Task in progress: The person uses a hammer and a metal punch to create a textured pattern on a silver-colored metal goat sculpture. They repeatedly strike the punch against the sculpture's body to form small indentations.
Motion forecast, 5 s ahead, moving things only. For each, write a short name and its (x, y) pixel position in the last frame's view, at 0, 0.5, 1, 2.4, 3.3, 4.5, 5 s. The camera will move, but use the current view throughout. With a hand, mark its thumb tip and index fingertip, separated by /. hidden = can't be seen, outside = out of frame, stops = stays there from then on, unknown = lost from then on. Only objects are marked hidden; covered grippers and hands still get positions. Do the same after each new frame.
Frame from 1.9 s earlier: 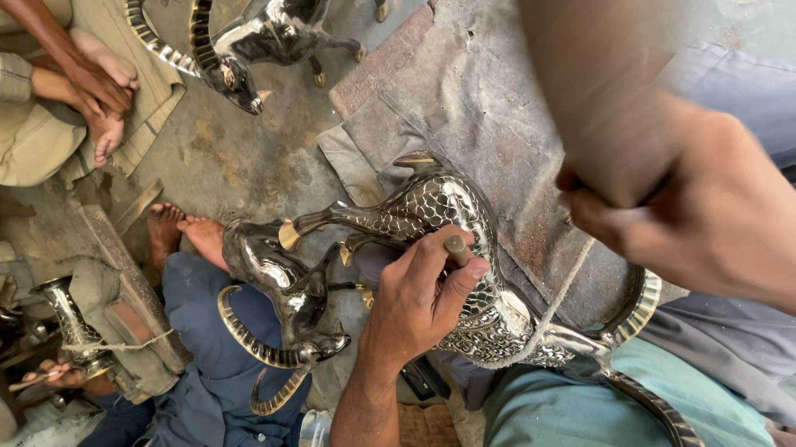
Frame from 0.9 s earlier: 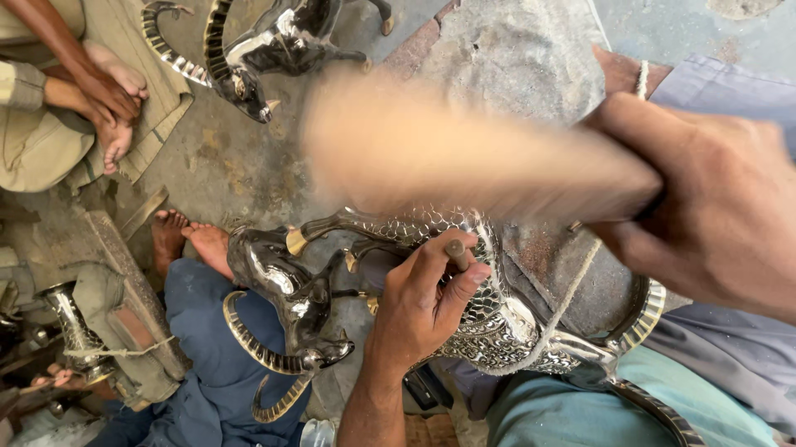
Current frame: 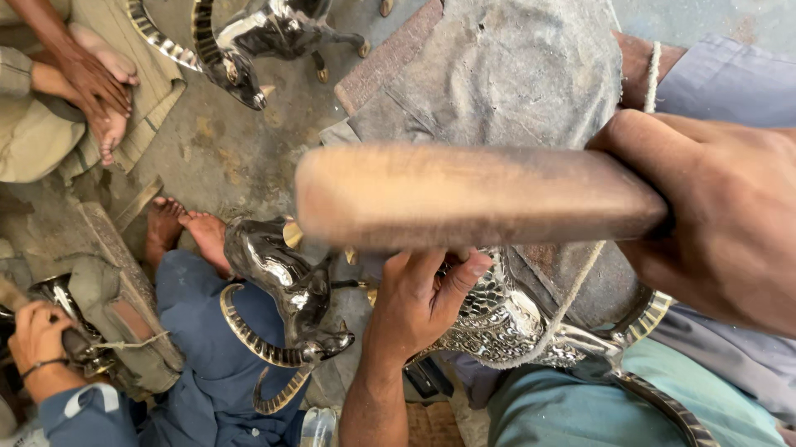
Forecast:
wooden mallet stick: (483, 196) (519, 147) (467, 220) (463, 218) (420, 187) (495, 173) (485, 207)
left hand: (482, 265)/(473, 239) (480, 255)/(463, 234) (477, 254)/(464, 238) (476, 255)/(468, 235) (482, 259)/(471, 234) (471, 263)/(451, 233) (480, 261)/(460, 247)
right hand: (641, 222)/(610, 155) (623, 200)/(627, 113) (595, 202)/(557, 127) (599, 207)/(576, 154) (622, 212)/(584, 155) (614, 203)/(602, 132) (612, 189)/(593, 138)

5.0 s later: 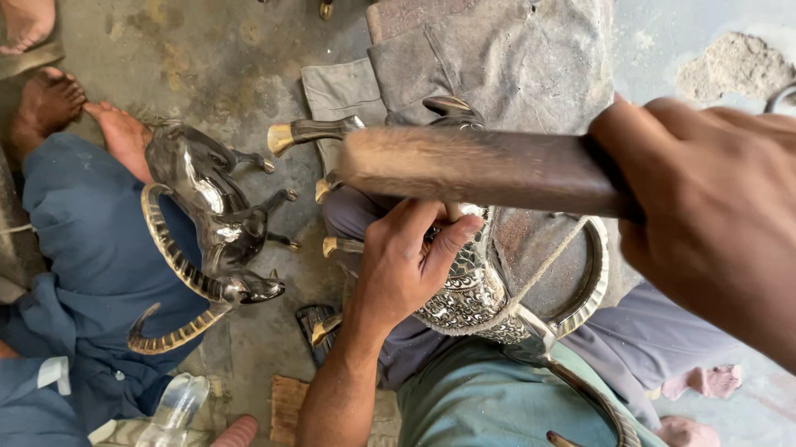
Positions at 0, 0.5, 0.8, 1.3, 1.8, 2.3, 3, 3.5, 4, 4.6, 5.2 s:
wooden mallet stick: (491, 170) (491, 167) (473, 175) (464, 214) (479, 239) (438, 273) (671, 188) (654, 209) (638, 164) (630, 160) (601, 177)
small metal punch: (453, 211) (454, 211) (449, 221) hidden hidden hidden (336, 246) (447, 187) (517, 178) (510, 174) (498, 187)
left hand: (474, 220)/(455, 203) (478, 222)/(460, 212) (474, 223)/(455, 215) (460, 244)/(447, 225) (436, 255)/(436, 248) (446, 263)/(442, 250) (355, 242)/(330, 226) (471, 202)/(456, 157) (523, 200)/(521, 160) stops
right hand: (611, 180)/(615, 127) (621, 191)/(629, 140) (620, 198)/(630, 155) (596, 219)/(599, 166) (622, 251)/(617, 188) (587, 246)/(587, 187) (644, 258)/(684, 231) (631, 278)/(685, 220) (664, 230)/(698, 169) (657, 235)/(678, 180) (662, 215)/(697, 149)

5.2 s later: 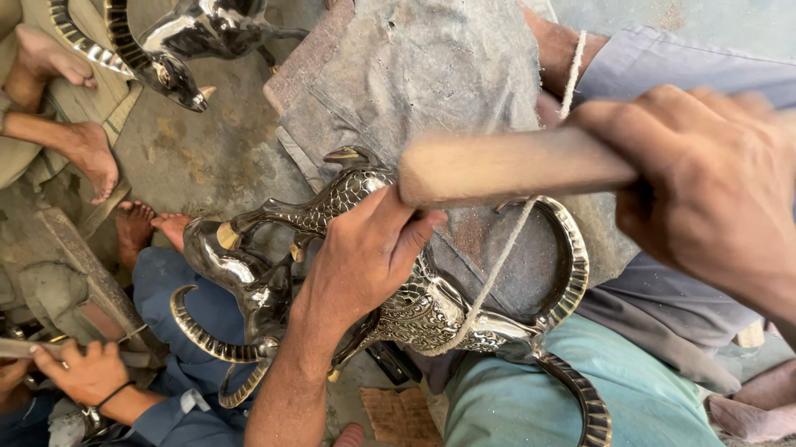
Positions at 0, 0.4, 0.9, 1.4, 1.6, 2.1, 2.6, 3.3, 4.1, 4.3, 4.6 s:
wooden mallet stick: (522, 165) (646, 86) (526, 173) (571, 138) (547, 161) (578, 110) (510, 179) (667, 66) (598, 119) (587, 132) (514, 186)
left hand: (440, 217)/(427, 179) (439, 220)/(424, 180) (438, 221)/(424, 185) (433, 226)/(424, 196) (431, 227)/(423, 197) (430, 230)/(422, 195) (431, 233)/(423, 200) (427, 233)/(417, 204) (428, 232)/(421, 200) stops
right hand: (608, 183)/(611, 104) (619, 176)/(612, 94) (616, 190)/(613, 108) (621, 191)/(622, 121) (631, 199)/(627, 130) (616, 193)/(604, 110) (592, 185)/(591, 134) (593, 187)/(589, 107) (594, 203)/(596, 131) (616, 210)/(604, 138) (614, 217)/(594, 150)

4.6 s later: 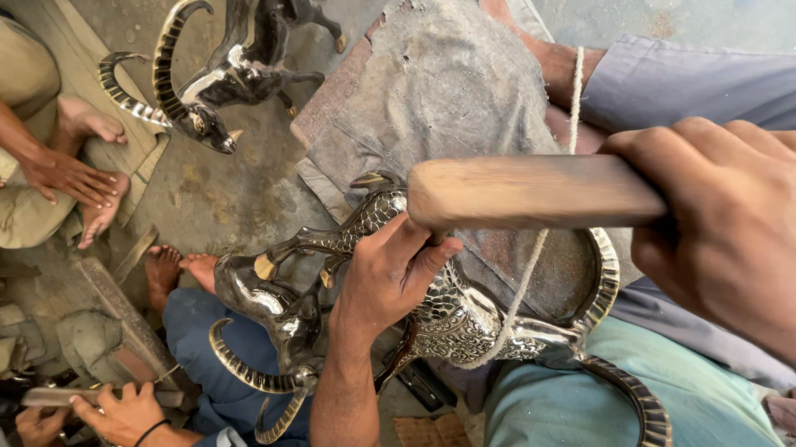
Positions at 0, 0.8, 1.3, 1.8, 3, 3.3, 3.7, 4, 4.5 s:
wooden mallet stick: (537, 192) (656, 149) (500, 174) (579, 140) (525, 129) (508, 190) (500, 147) (519, 176) (472, 206)
small metal punch: (437, 238) (466, 207) (458, 206) (455, 207) (452, 208) (451, 214) (451, 205) (431, 228) (434, 245)
left hand: (457, 247)/(451, 211) (478, 226)/(464, 189) (475, 221)/(458, 188) (471, 226)/(456, 192) (467, 226)/(453, 189) (467, 225)/(450, 195) (464, 223)/(450, 193) (458, 235)/(438, 215) (459, 240)/(444, 221)
right hand: (640, 212)/(612, 150) (632, 265)/(648, 160) (586, 243)/(583, 141) (597, 245)/(605, 146) (609, 263)/(602, 175) (600, 257)/(594, 154) (606, 272)/(592, 185) (585, 272)/(606, 214) (558, 241)/(591, 196)

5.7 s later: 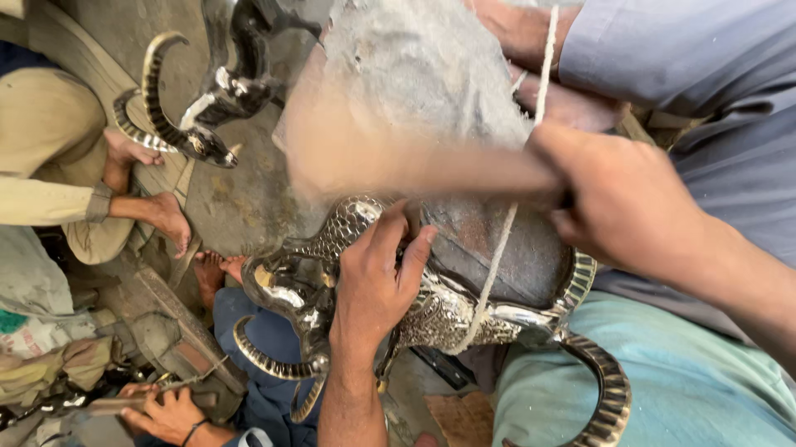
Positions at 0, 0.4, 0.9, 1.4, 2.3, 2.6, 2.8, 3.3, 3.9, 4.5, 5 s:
wooden mallet stick: (429, 159) (436, 132) (470, 115) (466, 149) (418, 140) (438, 216) (444, 182) (397, 172) (422, 233) (558, 179) outside
small metal punch: (412, 223) (413, 222) (412, 224) (416, 244) (412, 243) (413, 254) (410, 252) (412, 255) (409, 275) (387, 287) (363, 344)
left hand: (432, 231)/(417, 214) (430, 233)/(415, 218) (429, 233)/(413, 218) (435, 247)/(413, 227) (434, 250)/(413, 232) (432, 250)/(413, 238) (433, 256)/(413, 241) (434, 259)/(415, 249) (432, 262)/(414, 246) (409, 282)/(390, 269) (380, 337)/(371, 332)
right hand: (536, 202)/(536, 164) (538, 207)/(537, 146) (559, 223)/(565, 178) (552, 227)/(575, 173) (563, 237)/(570, 185) (556, 237)/(567, 197) (572, 239)/(583, 185) (544, 235)/(555, 188) (538, 244)/(548, 193) (642, 228)/(662, 179) outside

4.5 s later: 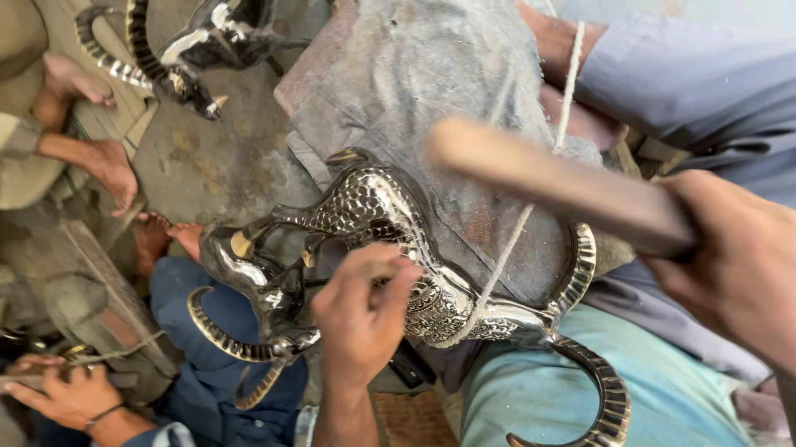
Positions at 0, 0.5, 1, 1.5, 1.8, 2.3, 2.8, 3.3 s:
wooden mallet stick: (562, 186) outside outside outside outside outside (775, 74) (558, 13)
small metal punch: (383, 269) (340, 329) (344, 339) (373, 308) (379, 305) (376, 301) (343, 268) (372, 224)
left hand: (408, 267)/(389, 251) (361, 323)/(351, 317) (376, 345)/(351, 319) (400, 333)/(392, 294) (405, 334)/(400, 294) (406, 324)/(397, 291) (378, 270)/(353, 251) (398, 232)/(375, 220)
right hand: (635, 242)/(661, 199) (773, 179)/outside (768, 189)/outside (775, 184)/outside (774, 183)/outside (767, 192)/outside (711, 179)/(788, 135) (613, 81)/outside

